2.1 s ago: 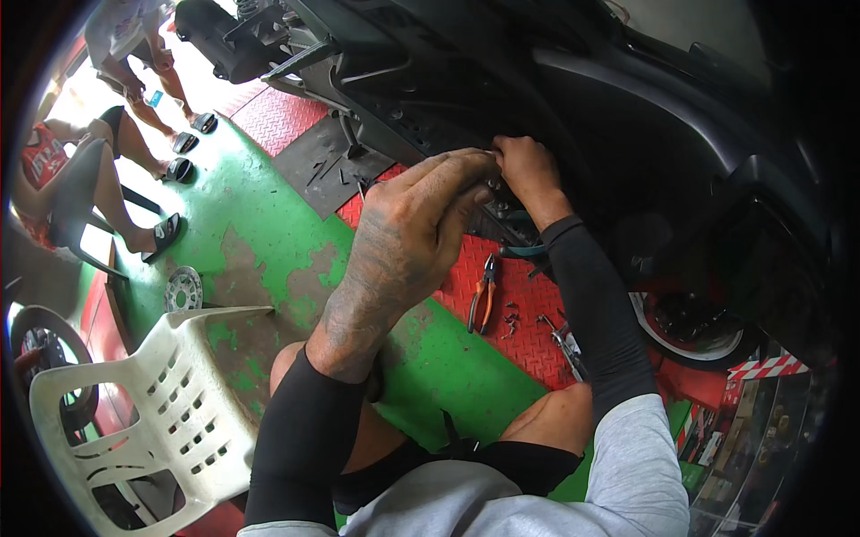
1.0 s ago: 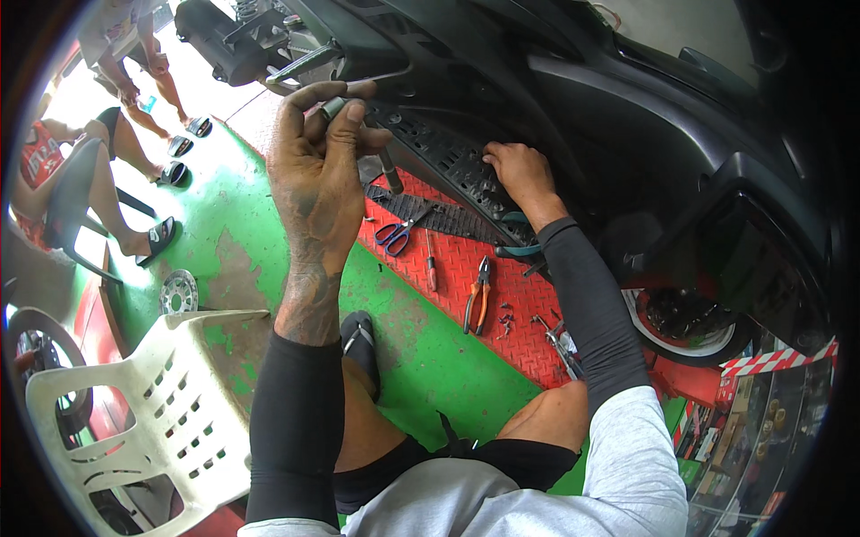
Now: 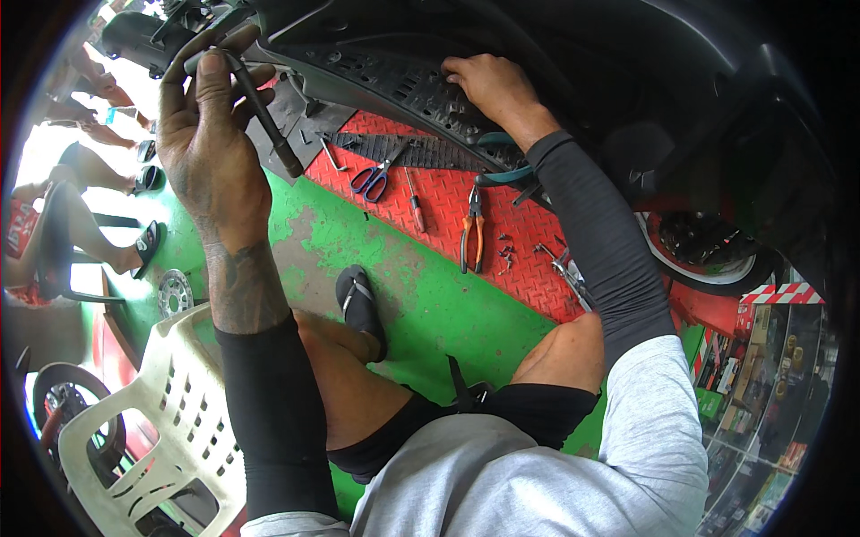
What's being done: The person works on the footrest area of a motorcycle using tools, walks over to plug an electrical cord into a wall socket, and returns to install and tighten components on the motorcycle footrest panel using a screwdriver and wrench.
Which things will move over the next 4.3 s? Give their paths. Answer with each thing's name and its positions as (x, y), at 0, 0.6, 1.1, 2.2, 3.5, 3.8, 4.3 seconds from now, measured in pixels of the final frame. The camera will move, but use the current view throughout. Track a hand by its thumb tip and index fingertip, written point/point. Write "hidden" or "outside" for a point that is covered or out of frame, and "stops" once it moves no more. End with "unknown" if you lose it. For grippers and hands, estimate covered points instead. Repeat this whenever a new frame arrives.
L-shaped metal socket wrench: (262, 114) (265, 114) (398, 114) hidden hidden hidden (437, 122)
left hand: (207, 57)/(221, 41) (208, 57)/(220, 40) (384, 100)/(381, 76) (440, 153)/(429, 122) (445, 154)/(437, 118) (442, 151)/(432, 115) (439, 159)/(426, 101)
right hand: (447, 75)/(449, 67) (448, 75)/(450, 68) (451, 78)/(455, 73) (467, 72)/(463, 64) (468, 72)/(463, 66) (465, 73)/(465, 69) (464, 79)/(465, 74)

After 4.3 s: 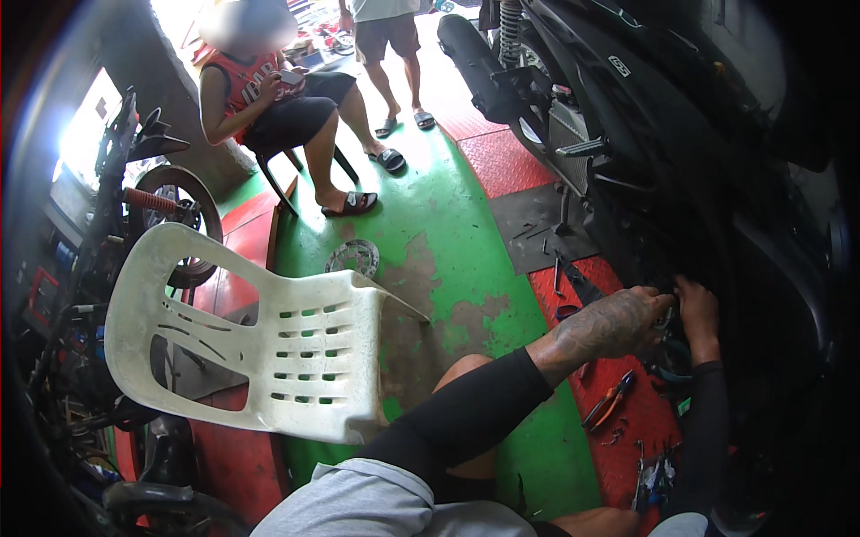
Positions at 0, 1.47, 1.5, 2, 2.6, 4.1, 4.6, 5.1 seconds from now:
L-shaped metal socket wrench: (665, 318) (644, 278) (648, 278) (677, 248) (679, 248) (698, 252) (703, 252) (695, 261)
teal-handled pliers: (669, 375) (669, 375) (669, 375) (669, 375) (669, 375) (596, 400) (602, 372) (607, 373)
left hand: (653, 341)/(666, 301) (656, 292)/(657, 258) (662, 282)/(658, 252) (698, 259)/(682, 246) (700, 258)/(686, 244) (709, 270)/(696, 241) (715, 265)/(701, 247) (704, 269)/(695, 243)
right hand: (680, 289)/(682, 285) (679, 310)/(687, 301) (680, 322)/(690, 312) (646, 369)/(680, 341) (651, 366)/(697, 335) (585, 400)/(578, 393) (607, 375)/(599, 359) (648, 407)/(658, 394)

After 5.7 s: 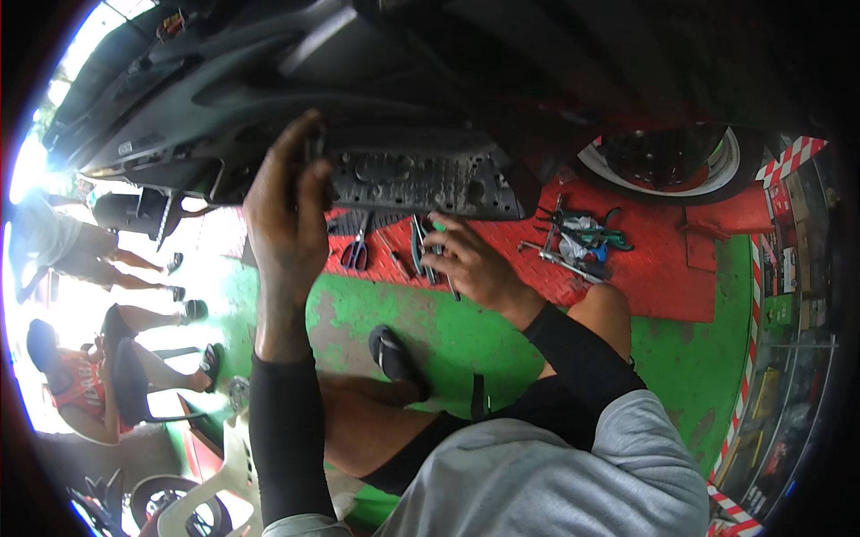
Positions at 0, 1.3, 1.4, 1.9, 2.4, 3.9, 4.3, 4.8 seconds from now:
L-shaped metal socket wrench: (318, 150) hidden hidden hidden hidden hidden hidden (359, 194)
left hand: (311, 165)/(302, 127) (370, 167)/(366, 171) (366, 167)/(362, 173) (333, 158)/(329, 166) (335, 159)/(331, 168) (341, 175)/(335, 179) (318, 165)/(305, 172) (355, 163)/(350, 175)
right hand: (449, 264)/(431, 262) (368, 170)/(363, 151) (372, 162)/(364, 147) (376, 152)/(376, 139) (383, 142)/(375, 135) stops

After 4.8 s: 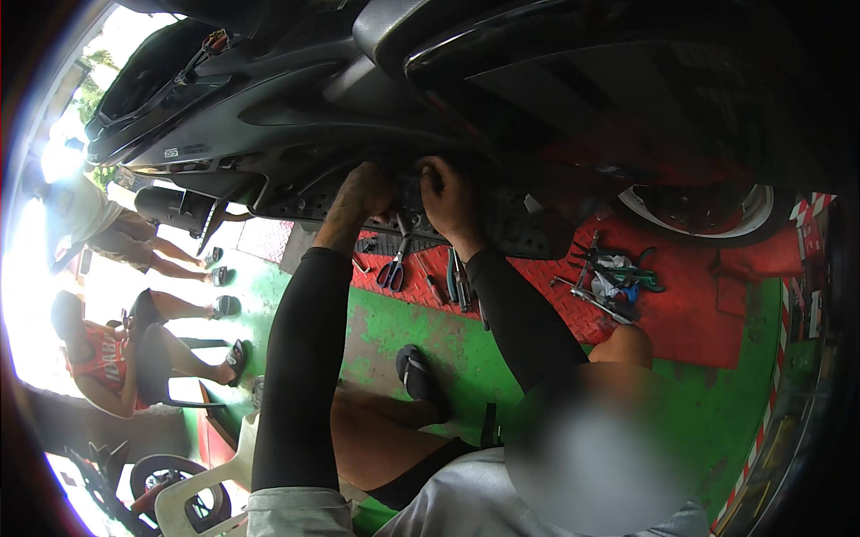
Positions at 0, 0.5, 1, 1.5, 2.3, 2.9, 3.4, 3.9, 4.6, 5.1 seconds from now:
L-shaped metal socket wrench: (399, 219) hidden hidden hidden hidden (359, 200) (377, 217) (375, 314) hidden hidden
left hand: (397, 188)/(392, 199) (364, 187)/(354, 188) (390, 200)/(382, 202) (375, 194)/(368, 196) (361, 189)/(352, 194) (366, 218)/(360, 224) (376, 237)/(373, 239) (381, 326)/(382, 334) (369, 435)/(371, 443) unknown
right hand: (426, 168)/(420, 161) (423, 174)/(419, 171) (428, 180)/(424, 167) (435, 172)/(426, 165) (425, 172)/(422, 164) (404, 187)/(402, 177) (403, 188)/(415, 187) (420, 219)/(431, 223) (719, 508)/(713, 494) unknown

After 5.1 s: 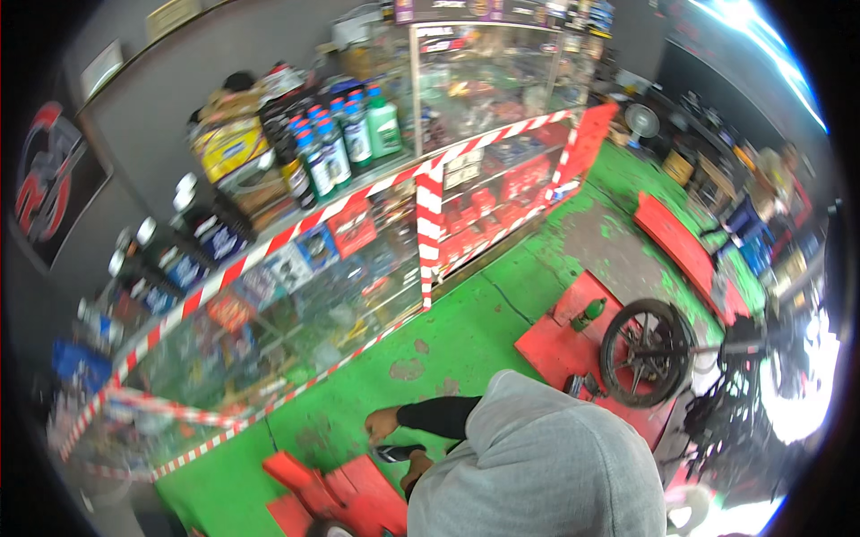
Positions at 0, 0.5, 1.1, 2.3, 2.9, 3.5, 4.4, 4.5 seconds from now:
L-shaped metal socket wrench: hidden hidden (303, 499) outside outside hidden hidden hidden
left hand: (364, 459)/(371, 461) (293, 367)/(299, 373) (306, 497)/(312, 499) outside outside unknown
right hand: (374, 444)/(380, 437) (374, 369)/(388, 366) (332, 334)/(342, 336) (177, 491)/(182, 488) unknown

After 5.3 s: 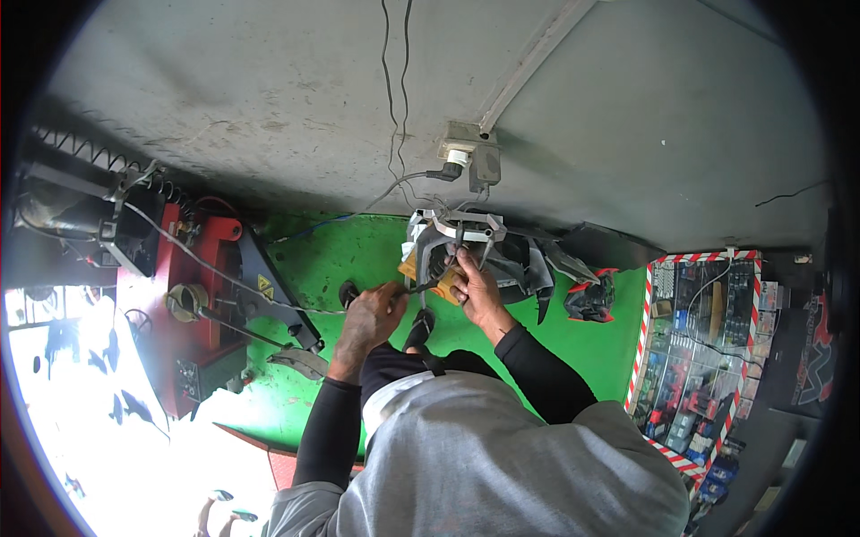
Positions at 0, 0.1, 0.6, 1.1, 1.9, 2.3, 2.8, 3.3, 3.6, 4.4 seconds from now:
L-shaped metal socket wrench: (458, 242) (454, 245) (505, 246) (575, 348) hidden hidden hidden hidden hidden hidden
electrical cord with black plug: (419, 287) (418, 280) (469, 229) (449, 223) (471, 183) (473, 180) (477, 180) (470, 179) (469, 176) (443, 144)
left hand: (408, 296)/(403, 291) (427, 289)/(419, 278) (468, 231)/(466, 226) (452, 230)/(449, 228) (467, 187)/(464, 187) (469, 185)/(465, 185) (469, 182)/(466, 184) (469, 177)/(453, 187) (470, 175)/(453, 185) (429, 439)/(417, 442)
right hand: (464, 252)/(452, 251) (459, 255)/(449, 255) (491, 253)/(481, 257) (571, 354)/(568, 358) (578, 338)/(575, 340) (578, 338)/(576, 340) (578, 335)/(574, 337) (579, 334)/(574, 337) (580, 332)/(576, 336) (516, 303)/(516, 299)

